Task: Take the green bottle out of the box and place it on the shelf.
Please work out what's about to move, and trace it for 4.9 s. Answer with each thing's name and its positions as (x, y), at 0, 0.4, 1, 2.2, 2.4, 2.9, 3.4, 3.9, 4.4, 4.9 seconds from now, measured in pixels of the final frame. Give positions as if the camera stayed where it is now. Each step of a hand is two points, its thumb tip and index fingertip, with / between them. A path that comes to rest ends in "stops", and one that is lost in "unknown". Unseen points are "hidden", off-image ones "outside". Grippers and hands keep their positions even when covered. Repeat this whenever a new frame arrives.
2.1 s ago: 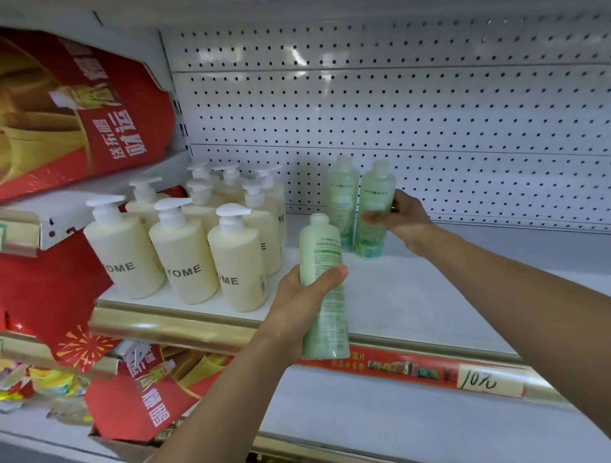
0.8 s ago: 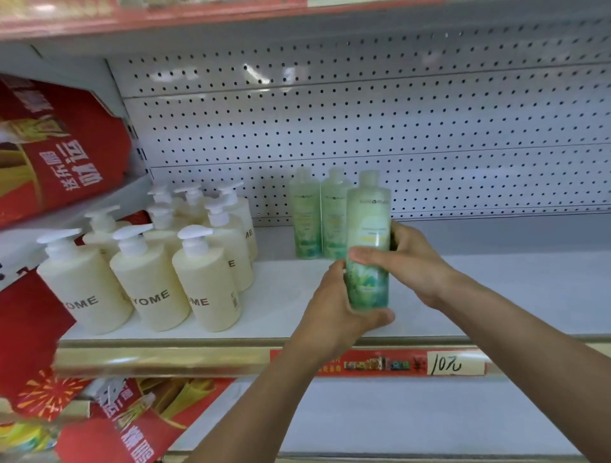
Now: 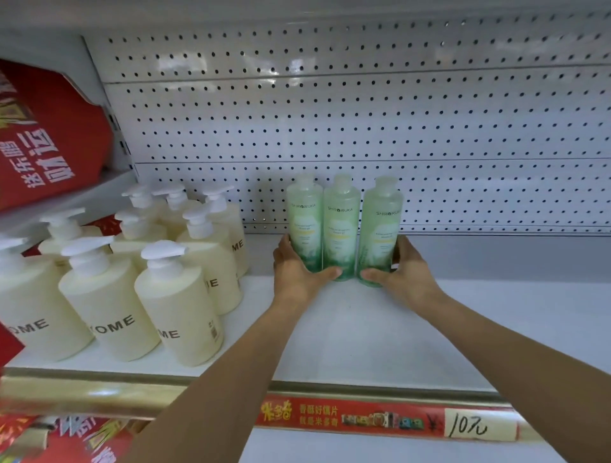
green bottle: (341, 227) (340, 226) (344, 215) stops
left hand: (342, 273)/(296, 237) (342, 269)/(294, 238) (337, 293)/(300, 252) outside outside outside outside outside outside outside
right hand: (363, 274)/(380, 247) (363, 269)/(378, 243) (367, 277)/(384, 247) outside outside outside outside outside outside outside

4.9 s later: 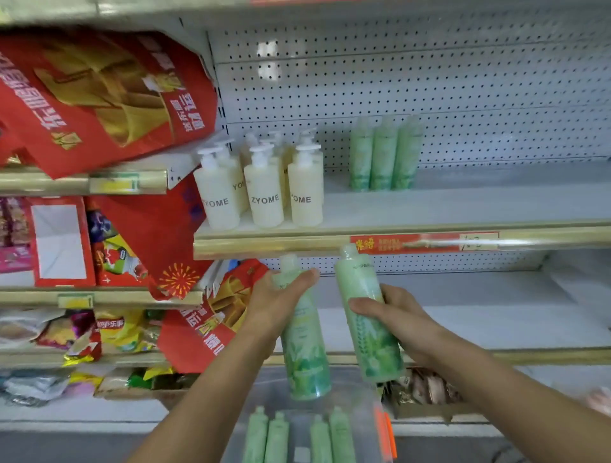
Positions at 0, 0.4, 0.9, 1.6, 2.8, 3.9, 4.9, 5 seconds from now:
green bottle: (368, 315) (381, 178) (357, 161) (363, 147) (346, 165) (348, 151) stops
green bottle: (301, 329) (347, 248) (359, 224) (367, 211) (384, 163) stops
green bottle: (320, 440) (320, 440) (320, 440) (320, 440) (320, 440) (320, 440) (308, 452) (310, 453)
left hand: (321, 271)/(309, 282) (360, 204)/(343, 212) (366, 187)/(352, 195) (376, 170)/(356, 180) (363, 193)/(341, 181) (282, 416)/(271, 397) outside/(275, 454) (300, 460)/(282, 458)
right hand: (350, 307)/(352, 306) (367, 183)/(373, 168) (345, 173)/(355, 154) (372, 183)/(370, 186) (373, 184)/(382, 167) (330, 411)/(331, 398) outside outside

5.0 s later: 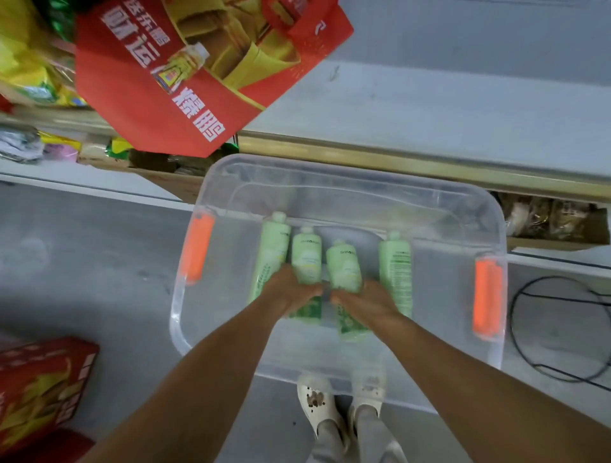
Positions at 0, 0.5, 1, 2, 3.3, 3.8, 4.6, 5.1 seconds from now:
green bottle: (306, 274) (296, 263) hidden hidden hidden hidden hidden hidden
green bottle: (347, 288) (392, 284) hidden hidden hidden hidden hidden hidden
left hand: (331, 291)/(305, 277) (319, 286)/(298, 271) unknown
right hand: (325, 296)/(337, 302) (369, 326)/(401, 283) unknown

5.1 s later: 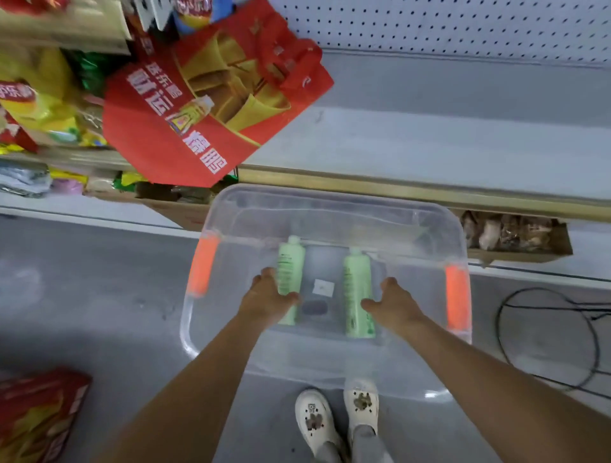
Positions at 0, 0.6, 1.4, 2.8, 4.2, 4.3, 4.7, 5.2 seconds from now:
green bottle: (289, 277) (302, 288) (338, 297) hidden hidden hidden hidden hidden
green bottle: (358, 292) (357, 293) (497, 276) hidden hidden hidden hidden hidden
left hand: (297, 296)/(272, 272) (318, 297)/(294, 277) (375, 317)/(336, 233) unknown
right hand: (363, 300)/(384, 286) (339, 303)/(357, 298) (450, 366)/(503, 274) unknown

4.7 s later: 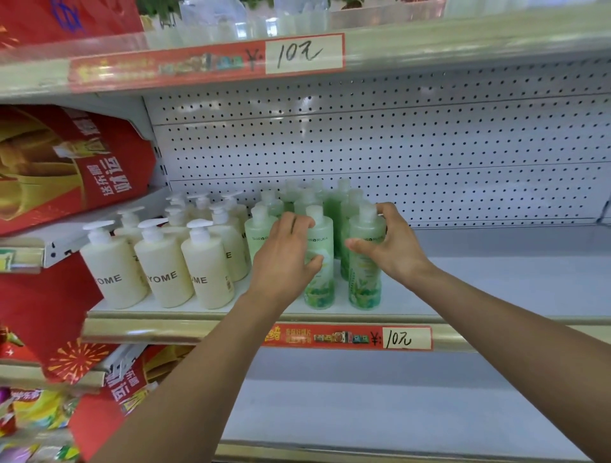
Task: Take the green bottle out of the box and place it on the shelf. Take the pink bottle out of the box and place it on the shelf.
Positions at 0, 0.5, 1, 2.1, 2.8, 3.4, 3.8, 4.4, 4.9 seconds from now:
pink pump bottle: hidden hidden hidden outside outside outside outside outside (591, 257)
pink pump bottle: hidden hidden hidden outside outside outside outside outside (463, 388)
left hand: (320, 252)/(310, 220) (292, 313)/(277, 260) outside/(202, 402) outside outside outside outside (583, 396)/(608, 395) (437, 303)/(451, 304)
right hand: (346, 240)/(366, 213) (332, 308)/(340, 259) outside/(296, 434) outside outside outside outside outside (498, 179)/(490, 188)

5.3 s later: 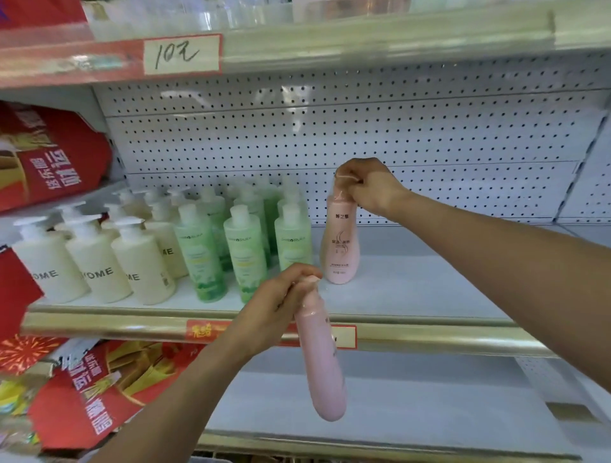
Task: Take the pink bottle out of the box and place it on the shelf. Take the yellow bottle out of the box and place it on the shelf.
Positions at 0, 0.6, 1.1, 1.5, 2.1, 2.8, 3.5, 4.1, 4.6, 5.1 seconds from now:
pink pump bottle: (340, 235) (353, 239) (353, 239) (353, 239) (337, 230) (332, 227) (332, 227) hidden hidden hidden
pink pump bottle: (320, 355) (331, 344) (378, 306) (393, 230) (378, 240) (379, 235) (379, 235) hidden hidden hidden
left hand: (311, 279)/(323, 280) (321, 260)/(336, 262) (378, 211)/(401, 199) (352, 195)/(355, 144) (320, 200)/(349, 165) (395, 288)/(397, 231) outside outside outside outside
right hand: (350, 180)/(339, 185) (353, 216)/(358, 206) (376, 333)/(370, 307) (380, 249)/(388, 225) (365, 256)/(376, 233) (453, 277)/(459, 240) outside outside outside outside

